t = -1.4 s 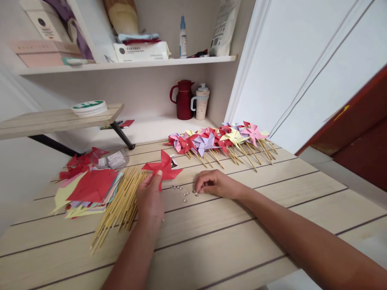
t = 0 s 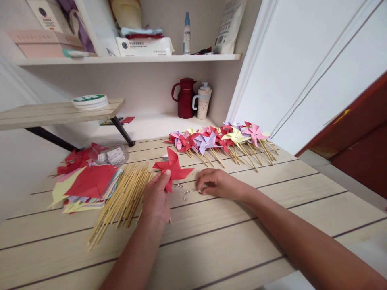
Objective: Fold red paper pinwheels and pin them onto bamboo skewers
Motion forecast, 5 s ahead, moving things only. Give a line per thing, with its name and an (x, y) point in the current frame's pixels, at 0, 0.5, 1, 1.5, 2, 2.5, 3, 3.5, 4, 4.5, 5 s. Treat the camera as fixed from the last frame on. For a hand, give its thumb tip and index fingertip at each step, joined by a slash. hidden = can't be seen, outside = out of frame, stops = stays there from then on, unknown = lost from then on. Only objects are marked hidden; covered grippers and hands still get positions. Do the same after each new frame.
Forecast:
red paper pinwheel: (172, 168) (173, 169) (174, 169) (176, 170) (176, 170) (176, 170) (176, 170) (171, 168) (185, 171) (191, 174) (190, 174)
small metal thumbtack: (200, 192) (200, 192) (200, 190) (199, 188) (200, 188) (201, 181) (202, 174) (203, 166) (198, 180) hidden hidden
left hand: (174, 170)/(170, 172) (174, 171)/(170, 174) (176, 170)/(172, 173) (178, 171)/(174, 173) (177, 172)/(173, 175) (177, 172)/(173, 176) (178, 173)/(174, 175) (172, 170)/(170, 174) (183, 173)/(183, 173) (191, 178)/(190, 183) (193, 177)/(189, 181)
right hand: (200, 193)/(199, 195) (198, 189)/(200, 193) (196, 191)/(199, 193) (199, 183)/(196, 188) (202, 189)/(199, 189) (202, 189)/(199, 191) (202, 188)/(202, 193) (205, 170)/(207, 172) (198, 177)/(200, 182) (196, 180)/(198, 185) (198, 178)/(199, 182)

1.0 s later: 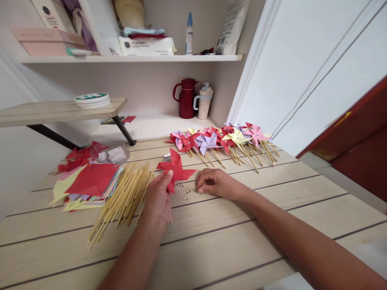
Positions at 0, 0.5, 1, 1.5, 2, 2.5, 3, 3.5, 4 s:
red paper pinwheel: (175, 168) (177, 170) (177, 170) (177, 170) (177, 170) (172, 168) (186, 170) (192, 174) (192, 174)
small metal thumbtack: (200, 190) (200, 188) (201, 188) (202, 181) (203, 174) (204, 166) (199, 179) hidden hidden
left hand: (177, 170)/(173, 172) (179, 171)/(174, 173) (178, 171)/(174, 174) (178, 171)/(174, 176) (179, 172)/(175, 174) (173, 170)/(171, 173) (184, 172)/(184, 172) (192, 178)/(191, 183) (194, 177)/(190, 180)
right hand: (196, 190)/(200, 193) (199, 183)/(197, 188) (203, 189)/(200, 189) (202, 189)/(200, 191) (202, 188)/(202, 193) (206, 170)/(208, 172) (199, 177)/(201, 182) (197, 179)/(199, 185) (199, 177)/(200, 181)

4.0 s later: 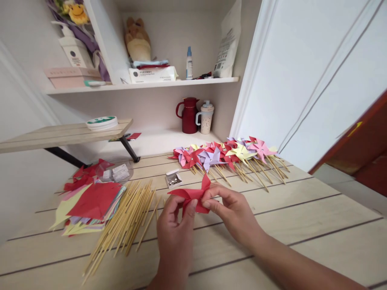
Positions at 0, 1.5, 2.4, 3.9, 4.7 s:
red paper pinwheel: (195, 196) (193, 193) (193, 197) (209, 217) (211, 216)
left hand: (197, 200)/(193, 203) (192, 195)/(189, 196) (198, 198)/(196, 197) (202, 214)/(207, 210) (196, 213)/(207, 211)
right hand: (203, 200)/(204, 204) (201, 202)/(203, 207) (202, 200)/(204, 203) (212, 203)/(209, 205) (214, 205)/(210, 207)

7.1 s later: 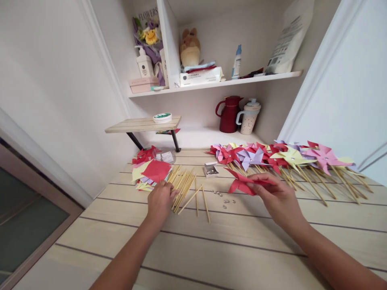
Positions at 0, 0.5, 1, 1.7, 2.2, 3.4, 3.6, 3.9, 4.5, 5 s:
red paper pinwheel: (243, 183) (239, 185) (237, 188) (232, 190) (232, 192) (234, 187) (250, 171) (265, 162) (266, 159) (267, 163)
bamboo skewer: hidden hidden hidden hidden hidden hidden (196, 191) (227, 186) (256, 200) (248, 226)
left hand: (175, 191)/(173, 193) (175, 191)/(174, 188) (175, 186)/(175, 189) (169, 187)/(170, 191) (176, 189)/(175, 192) (176, 178)/(175, 183) (190, 178)/(191, 182) (221, 195)/(222, 204) (262, 213)/(262, 209) (247, 205)/(250, 199)
right hand: (249, 183)/(249, 182) (246, 184)/(246, 183) (244, 186)/(242, 186) (241, 187)/(239, 189) (239, 190)/(238, 192) (240, 186)/(238, 188) (251, 174)/(249, 169) (260, 168)/(263, 168) (263, 168)/(266, 170) (263, 168)/(268, 171)

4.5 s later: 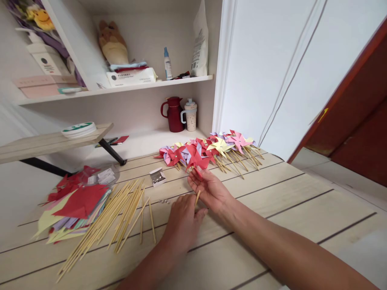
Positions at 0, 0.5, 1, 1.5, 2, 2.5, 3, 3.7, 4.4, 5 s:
red paper pinwheel: (197, 159) (198, 162) (200, 158) (203, 159) (195, 163) (194, 163) (198, 162) (186, 204) (189, 203) (189, 202)
bamboo skewer: (197, 199) (191, 231) (187, 222) (191, 213) (184, 198) (185, 198) (156, 185) (178, 194) (178, 196) (182, 196)
left hand: (202, 211)/(203, 205) (189, 209)/(191, 201) (183, 227)/(187, 226) (180, 220)/(184, 222) (176, 207)/(178, 209) (180, 207)/(185, 202) (156, 182)/(162, 184) (169, 208)/(178, 200) (166, 208)/(177, 208) (168, 210)/(178, 218)
right hand: (195, 167)/(198, 169) (196, 167)/(200, 169) (197, 165)/(203, 167) (199, 165)/(203, 165) (195, 169)/(199, 169) (192, 172)/(195, 173) (202, 165)/(203, 160) (190, 198)/(184, 198) (191, 195)/(186, 197) (192, 195)/(186, 197)

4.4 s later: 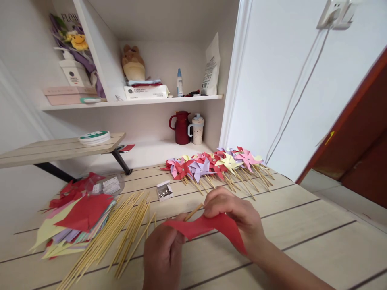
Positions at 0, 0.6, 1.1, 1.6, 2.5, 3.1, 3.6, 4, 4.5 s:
red paper pinwheel: (207, 225) (208, 224) (208, 223) (208, 224) (209, 225) (208, 228) (202, 228) (210, 229) (209, 238)
bamboo skewer: (191, 214) (196, 215) (198, 215) (196, 215) (197, 215) (200, 217) (210, 218) (205, 216) (201, 221)
left hand: (179, 228)/(190, 229) (182, 230)/(192, 240) (183, 232)/(193, 228) (182, 232)/(190, 239) (182, 232)/(191, 240) (182, 238)/(194, 235) (183, 239)/(190, 247) (179, 240)/(191, 243) (182, 241)/(198, 234)
right hand: (208, 215)/(206, 218) (210, 215)/(206, 218) (210, 214)/(207, 217) (210, 216)/(207, 218) (211, 217)/(207, 218) (213, 221)/(209, 221) (215, 224)/(216, 206) (217, 226)/(209, 221) (212, 234)/(207, 226)

